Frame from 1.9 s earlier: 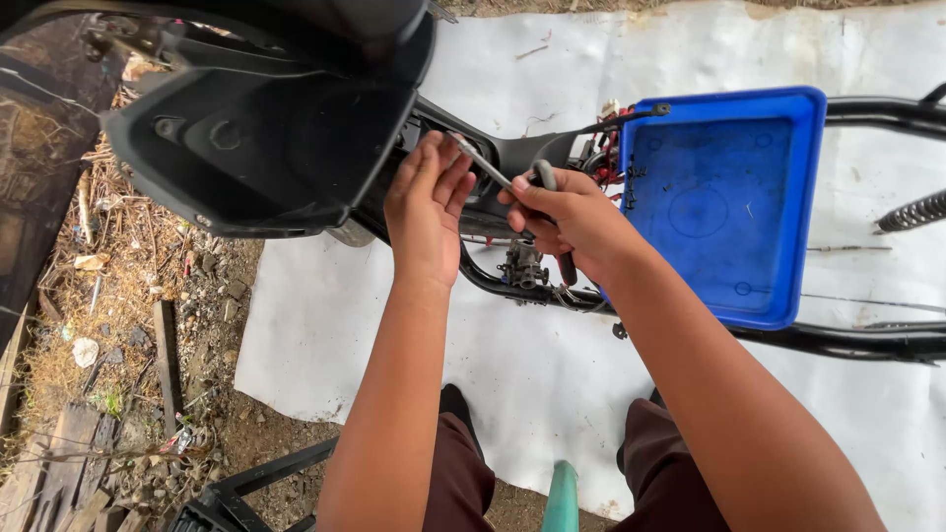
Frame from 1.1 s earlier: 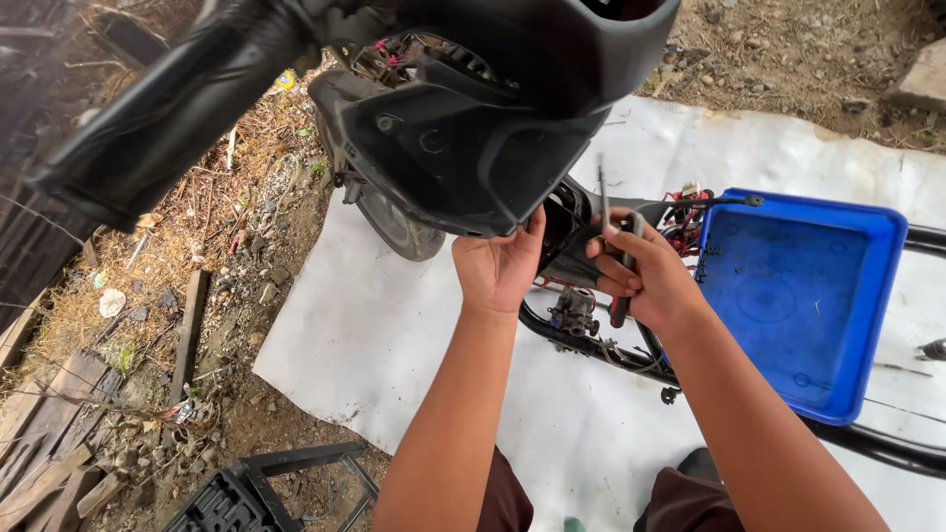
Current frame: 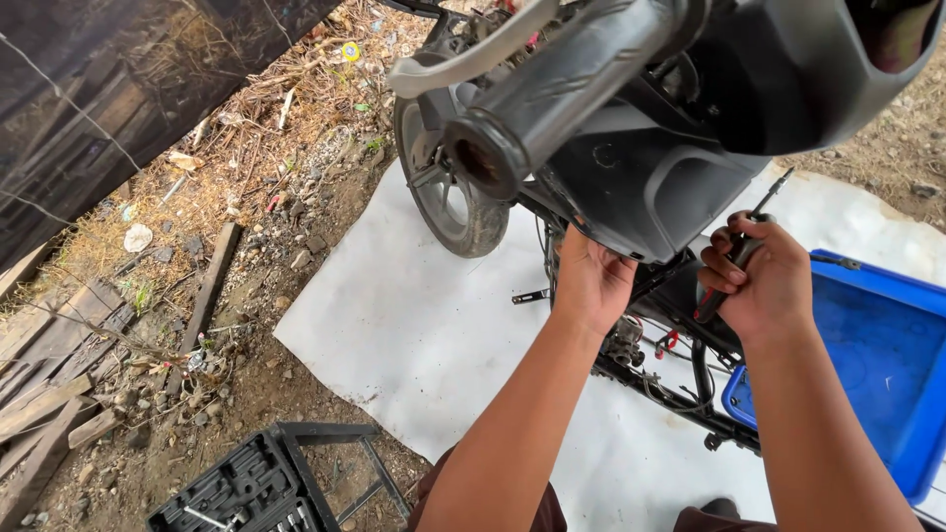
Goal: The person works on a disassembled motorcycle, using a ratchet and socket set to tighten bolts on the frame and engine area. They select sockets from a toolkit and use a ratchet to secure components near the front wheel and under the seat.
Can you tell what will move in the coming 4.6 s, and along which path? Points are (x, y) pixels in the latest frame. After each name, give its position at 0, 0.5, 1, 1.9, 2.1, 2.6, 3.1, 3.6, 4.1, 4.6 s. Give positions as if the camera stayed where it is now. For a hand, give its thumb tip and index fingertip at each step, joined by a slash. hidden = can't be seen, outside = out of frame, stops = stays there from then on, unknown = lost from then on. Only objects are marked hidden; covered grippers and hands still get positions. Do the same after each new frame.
ratchet wrench with black and red handle: (729, 272) (728, 280) (719, 287) (538, 369) (502, 386) (387, 325) (455, 306) (385, 141) (340, 68) (376, 71)
steel extension bar with socket bit: (770, 195) hidden hidden hidden (478, 340) (380, 251) (444, 205) (395, 79) (368, 26) (371, 45)
left hand: (587, 208)/(612, 202) (642, 196)/(660, 203) (650, 200)/(660, 200) (509, 299)/(568, 307) (454, 334)/(491, 343) (380, 219)/(395, 211) (445, 128)/(450, 112) (409, 31)/(428, 23) outside/(415, 3) (367, 24)/(373, 38)
right hand: (749, 222)/(743, 226) (755, 225)/(740, 227) (748, 233)/(726, 235) unknown

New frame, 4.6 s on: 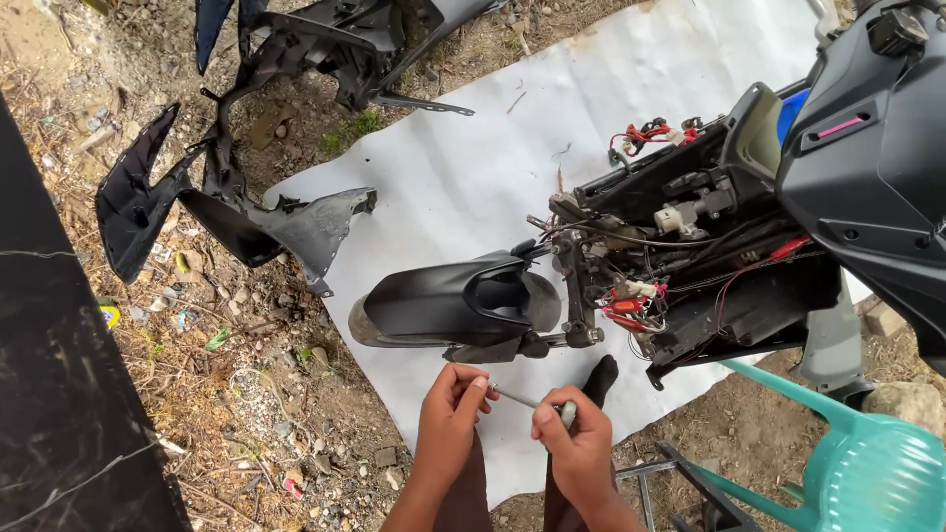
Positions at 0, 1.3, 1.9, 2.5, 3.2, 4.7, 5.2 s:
ratchet wrench with black and red handle: (566, 418) (547, 439) (542, 444) (623, 460) (687, 379) (689, 287) (689, 286)
steel extension bar with socket bit: (513, 395) (493, 404) (490, 406) (555, 321) (650, 250) (657, 198) (659, 197)
left hand: (483, 381)/(488, 379) (511, 407)/(521, 389) (477, 403)/(490, 420) (534, 325)/(558, 322) (634, 257)/(625, 254) (647, 203)/(648, 199) (649, 201)/(650, 200)
right hand: (541, 410)/(541, 418) (520, 434)/(528, 436) (542, 442)/(522, 430) (624, 450)/(599, 427) (685, 360)/(666, 340) (696, 261)/(677, 250) (698, 258)/(677, 248)

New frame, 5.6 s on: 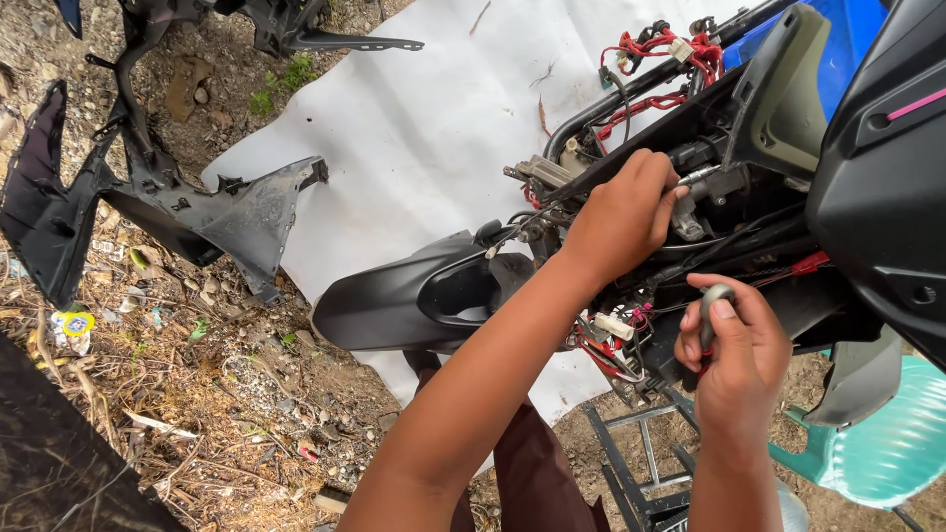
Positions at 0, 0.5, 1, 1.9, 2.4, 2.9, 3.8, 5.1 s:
ratchet wrench with black and red handle: (705, 334) (703, 333) (704, 335) (628, 272) (634, 277) (641, 285) (644, 283) (656, 285)
steel extension bar with socket bit: (686, 180) (688, 179) (690, 179) (680, 197) (684, 200) (689, 206) (686, 206) (672, 190)
left hand: (681, 191)/(664, 182) (684, 185)/(663, 185) (690, 183)/(661, 193) (665, 202)/(675, 202) (669, 204)/(675, 207) (675, 211)/(676, 216) (674, 212)/(673, 216) (662, 207)/(661, 209)
right hand: (722, 303)/(697, 279) (719, 302)/(692, 280) (722, 302)/(693, 278) (624, 278)/(632, 259) (623, 275)/(634, 261) (614, 266)/(638, 265) (615, 263)/(641, 231) (620, 260)/(648, 265)

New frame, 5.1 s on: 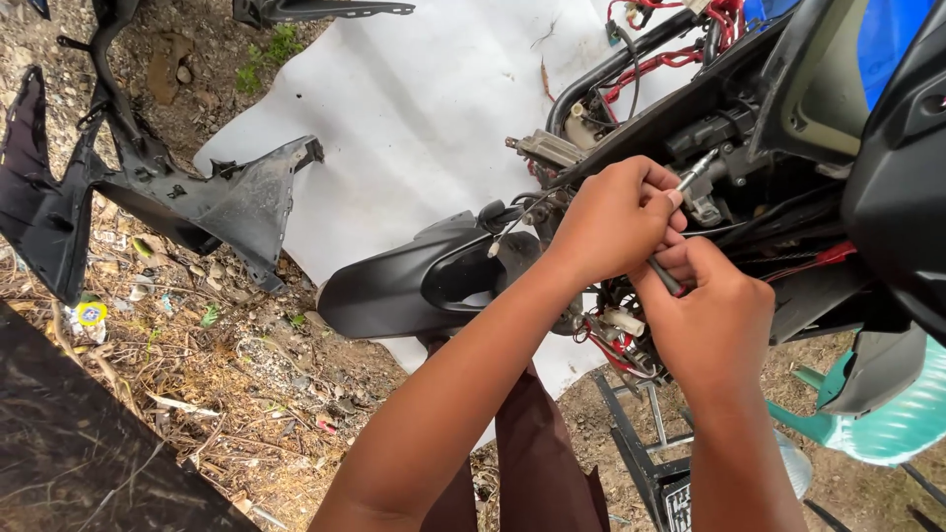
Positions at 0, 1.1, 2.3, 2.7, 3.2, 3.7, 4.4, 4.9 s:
ratchet wrench with black and red handle: (668, 281) (669, 269) (663, 267) (648, 253) (649, 271) (662, 273) (639, 259) (634, 295)
steel extension bar with socket bit: (689, 176) (699, 169) (694, 167) (687, 162) (694, 160) (695, 157) (687, 174) (679, 187)
left hand: (677, 195)/(676, 196) (683, 185)/(685, 183) (676, 173)/(681, 173) (673, 168)/(682, 171) (678, 169)/(681, 172) (676, 170)/(679, 171) (673, 180)/(679, 188) (663, 198)/(663, 196)
right hand: (631, 255)/(661, 259) (632, 245)/(661, 250) (658, 286)/(676, 260) (647, 262)/(663, 249) (649, 280)/(666, 274) (659, 289)/(681, 269) (636, 269)/(654, 256) (635, 308)/(652, 291)

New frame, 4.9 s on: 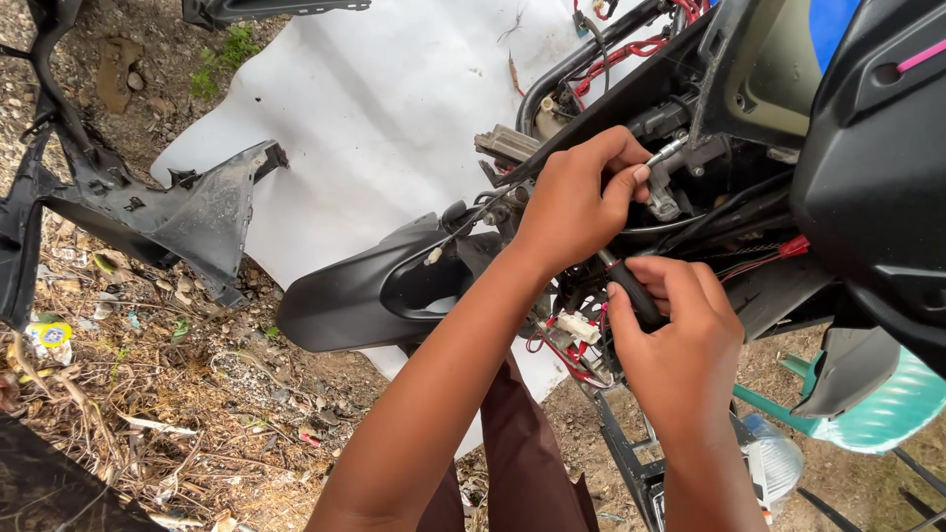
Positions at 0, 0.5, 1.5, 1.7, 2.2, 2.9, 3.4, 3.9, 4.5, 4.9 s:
ratchet wrench with black and red handle: (616, 272) (633, 278) (629, 307) (637, 307) (686, 323) (553, 330) (515, 335) (314, 216) (437, 162) (437, 162)
steel extension bar with socket bit: (656, 158) (675, 159) (662, 184) (661, 183) (654, 239) (495, 228) (460, 225) (297, 111) hidden hidden
black plastic inner leg shield panel: (776, 288) (776, 288) (776, 288) (776, 288) (776, 288) (776, 288) (776, 288) (776, 288) (737, 270) (739, 278)
left hand: (640, 170)/(641, 168) (656, 168)/(651, 166) (652, 199)/(644, 196) (644, 197)/(636, 196) (630, 248)/(652, 224) (514, 330)/(513, 288) (472, 329)/(476, 299) (307, 147)/(308, 154) (529, 110)/(538, 90) (524, 123)/(544, 81)
right hand: (618, 285)/(634, 266) (625, 285)/(644, 261) (626, 314)/(640, 287) (636, 319)/(648, 293) (685, 348)/(669, 312) (566, 337)/(570, 319) (532, 349)/(542, 319) (743, 425)/(768, 426) (762, 301)/(750, 287) (764, 297)/(743, 314)

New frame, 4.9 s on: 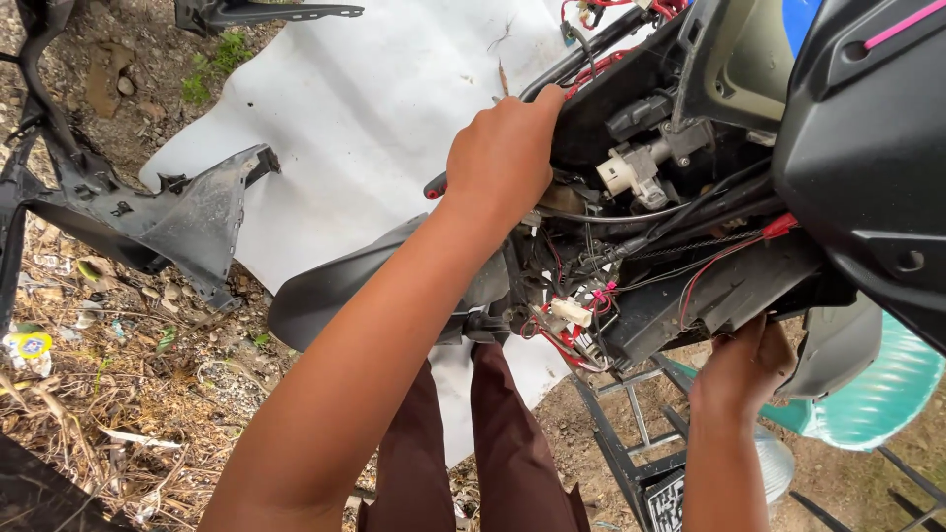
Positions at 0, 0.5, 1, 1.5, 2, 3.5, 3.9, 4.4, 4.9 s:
ratchet wrench with black and red handle: (446, 180) (448, 187) (447, 187) (447, 179) (455, 184) (460, 195) (458, 202) (448, 207) (568, 127)
black plastic inner leg shield panel: (732, 278) (739, 274) (736, 273) (740, 277) (744, 261) (737, 276) (746, 291) (743, 298) (764, 301)
left hand: (526, 143)/(544, 105) (528, 151)/(546, 113) (535, 143)/(543, 115) (545, 131)/(543, 114) (542, 130)/(545, 113) (553, 142)/(552, 125) (567, 143)/(564, 123) (562, 153)/(558, 132) (603, 132)/(589, 119)
right hand: (756, 300)/(737, 316) (766, 299)/(741, 304) (767, 298)/(743, 311) (771, 297)/(746, 307) (779, 293)/(752, 291) (673, 368)/(722, 377) (633, 363)/(619, 358) (638, 372)/(625, 367) (635, 361)/(625, 368)

